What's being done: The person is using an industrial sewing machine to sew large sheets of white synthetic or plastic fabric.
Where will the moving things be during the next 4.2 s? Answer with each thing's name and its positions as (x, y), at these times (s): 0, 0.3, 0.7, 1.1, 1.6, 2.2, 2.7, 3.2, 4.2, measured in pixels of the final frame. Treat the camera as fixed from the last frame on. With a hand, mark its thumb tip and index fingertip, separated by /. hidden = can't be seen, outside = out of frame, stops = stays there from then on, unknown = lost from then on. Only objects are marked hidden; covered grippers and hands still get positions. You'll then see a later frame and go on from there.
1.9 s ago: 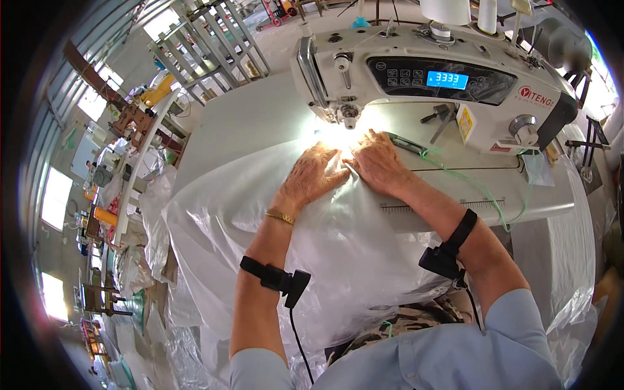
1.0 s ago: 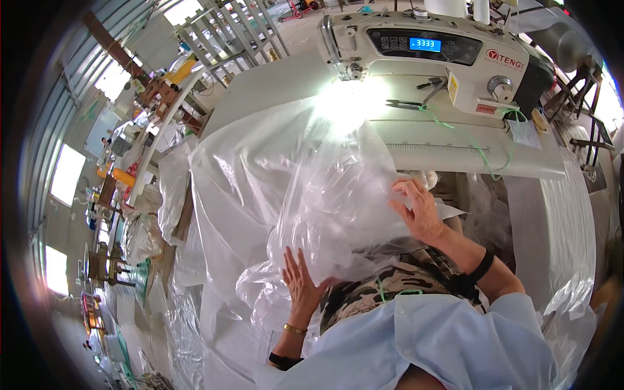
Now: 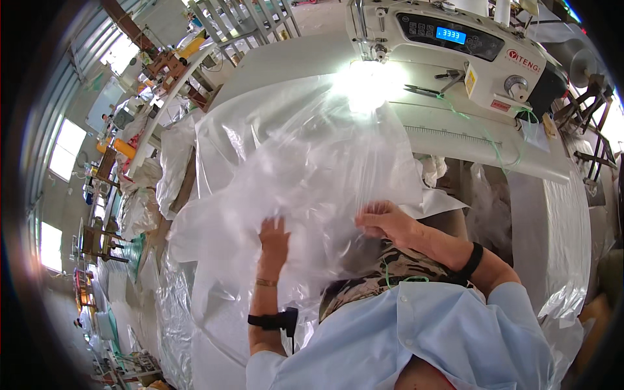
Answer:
clear plastic film sheet: (302, 190) (302, 198) (305, 189) (297, 197) (306, 189) (306, 194) (305, 205) (306, 204) (273, 179)
white woven fabric sheet: (253, 156) (253, 156) (253, 156) (250, 180) (252, 169) (252, 174) (252, 185) (254, 186) (286, 187)
left hand: (288, 233)/(284, 217) (277, 242)/(275, 234) (363, 224)/(357, 216) (345, 221)/(347, 224) (363, 223)/(362, 224) (363, 225)/(361, 229) (372, 234)/(372, 237) (363, 239)/(357, 242) (346, 251)/(345, 249)
right hand: (359, 212)/(356, 216) (358, 233)/(357, 236) (353, 248)/(351, 242) (411, 193)/(413, 188) (386, 234)/(391, 234) (395, 215)/(397, 203) (373, 279)/(376, 272) (374, 284)/(371, 273) (373, 195)/(369, 190)

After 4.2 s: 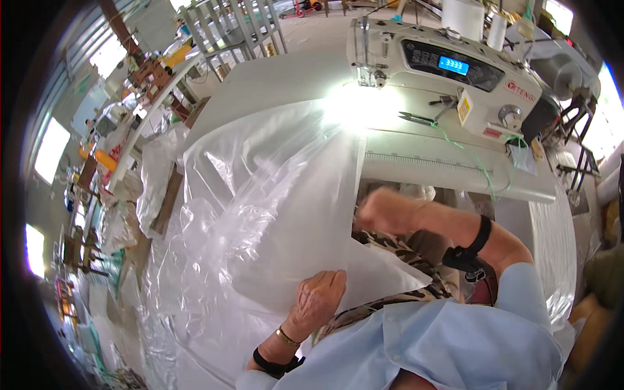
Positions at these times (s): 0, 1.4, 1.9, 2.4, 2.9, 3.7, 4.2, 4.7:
clear plastic film sheet: (263, 210) (299, 152) (294, 159) (277, 202) (293, 182) (270, 165) (287, 186) (305, 196)
white woven fabric sheet: (278, 219) (280, 179) (267, 187) (249, 213) (255, 198) (254, 219) (265, 221) (276, 216)
left hand: (340, 283)/(339, 281) (350, 164)/(353, 167) (364, 140)/(367, 127) (323, 298)/(323, 293) (322, 277)/(317, 271) (190, 304)/(191, 301) (307, 303)/(308, 294) (353, 258)/(353, 257)
right hand: (365, 224)/(360, 220) (358, 139)/(365, 128) (367, 134)/(366, 128) (384, 205)/(383, 176) (338, 240)/(341, 211) (345, 294)/(339, 281) (356, 257)/(361, 265) (377, 270)/(371, 273)

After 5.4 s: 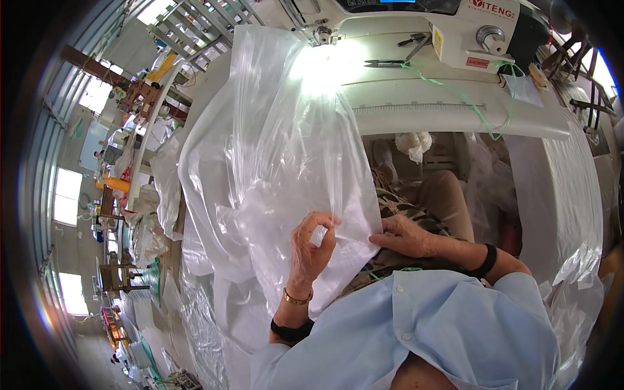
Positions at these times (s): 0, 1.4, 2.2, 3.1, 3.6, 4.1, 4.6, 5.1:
clear plastic film sheet: (288, 171) (280, 189) (257, 163) (260, 185) (264, 190) (266, 184) (273, 155) (271, 137)
white woven fabric sheet: (258, 195) (244, 218) (236, 180) (227, 206) (228, 214) (229, 205) (248, 167) (243, 148)
left hand: (329, 226)/(330, 224) (346, 240)/(344, 245) (323, 254)/(318, 255) (341, 254)/(341, 246) (341, 256)/(342, 235) (331, 263)/(333, 231) (342, 244)/(350, 227) (330, 201)/(336, 193)
right hand: (371, 240)/(367, 241) (353, 269)/(359, 261) (304, 241)/(300, 236) (301, 137)/(300, 135) (342, 109)/(329, 111) (335, 104)/(331, 104) (335, 105)/(324, 95) (332, 101)/(321, 88)

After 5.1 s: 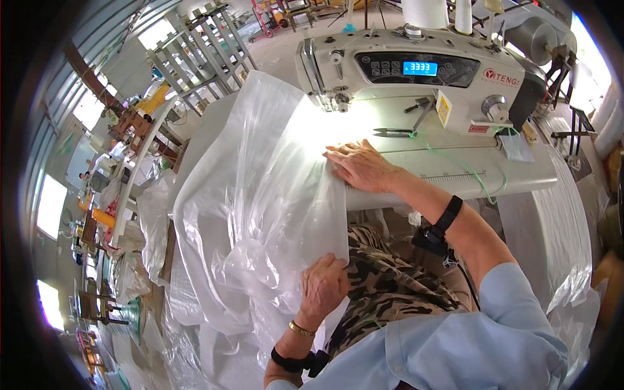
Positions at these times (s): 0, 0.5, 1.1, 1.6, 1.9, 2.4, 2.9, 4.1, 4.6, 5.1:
clear plastic film sheet: (278, 205) (262, 190) (263, 187) (270, 218) (272, 227) (269, 217) (273, 217) (281, 223) (280, 239) (274, 251)
white woven fabric sheet: (253, 219) (245, 213) (248, 209) (256, 250) (266, 255) (258, 245) (258, 245) (258, 245) (259, 260) (253, 280)
left hand: (339, 271)/(345, 263) (334, 207)/(337, 205) (342, 172)/(332, 149) (380, 322)/(385, 312) (319, 261)/(310, 249) (276, 263)/(255, 251) (257, 265)/(261, 265) (331, 271)/(326, 274) (339, 274)/(341, 274) (347, 277)/(347, 273)
right hand: (339, 169)/(328, 153) (338, 171)/(331, 148) (348, 159)/(333, 139) (369, 283)/(364, 272) (393, 273)/(402, 274) (339, 238)/(338, 233) (331, 266)/(334, 269) (344, 298)/(338, 286) (369, 276)/(372, 273) (353, 325)/(370, 318)

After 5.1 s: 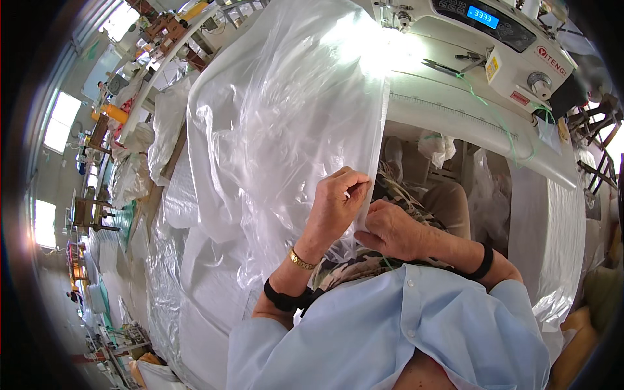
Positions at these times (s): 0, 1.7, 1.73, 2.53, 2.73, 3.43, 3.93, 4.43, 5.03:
clear plastic film sheet: (297, 136) (293, 135) (293, 135) (302, 108) (303, 98) (289, 85) (290, 97) (283, 74) (289, 68)
white woven fabric sheet: (268, 156) (262, 148) (262, 149) (283, 116) (284, 104) (267, 93) (263, 102) (256, 89) (262, 80)
left hand: (366, 183)/(366, 179) (357, 207)/(361, 198) (357, 207)/(361, 197) (352, 196)/(363, 180) (356, 171)/(365, 164) (377, 84)/(379, 83) (380, 205)/(390, 188) (230, 135)/(225, 129) (374, 111)/(382, 98)
right hand: (357, 239)/(375, 238) (389, 132)/(393, 131) (392, 120)/(396, 119) (376, 84)/(385, 67) (376, 82)/(386, 67) (386, 81)/(387, 73) (385, 96)/(396, 84) (383, 111)/(393, 115) (388, 118)/(397, 121)

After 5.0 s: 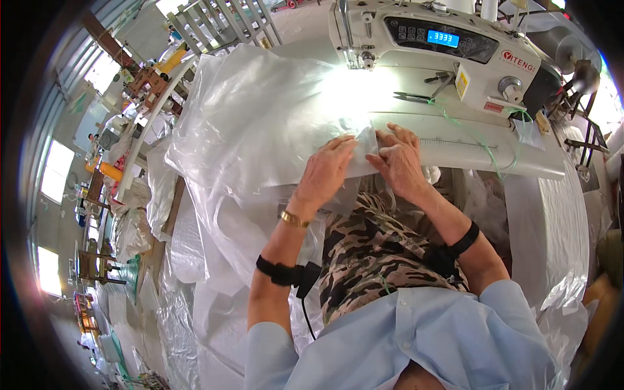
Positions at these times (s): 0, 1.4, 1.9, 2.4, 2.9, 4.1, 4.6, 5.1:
left hand: (353, 157)/(359, 143) (346, 173)/(352, 149) (345, 165)/(343, 154) (343, 141)/(332, 137) (351, 156)/(344, 152) (362, 174)/(370, 163) (381, 198)/(379, 198) (367, 162)/(372, 165)
right hand: (368, 159)/(378, 160) (365, 184)/(361, 174) (366, 152)/(364, 145) (360, 155)/(375, 141) (370, 135)/(367, 129) (377, 158)/(367, 166) (383, 164)/(384, 158) (383, 177)/(383, 172)

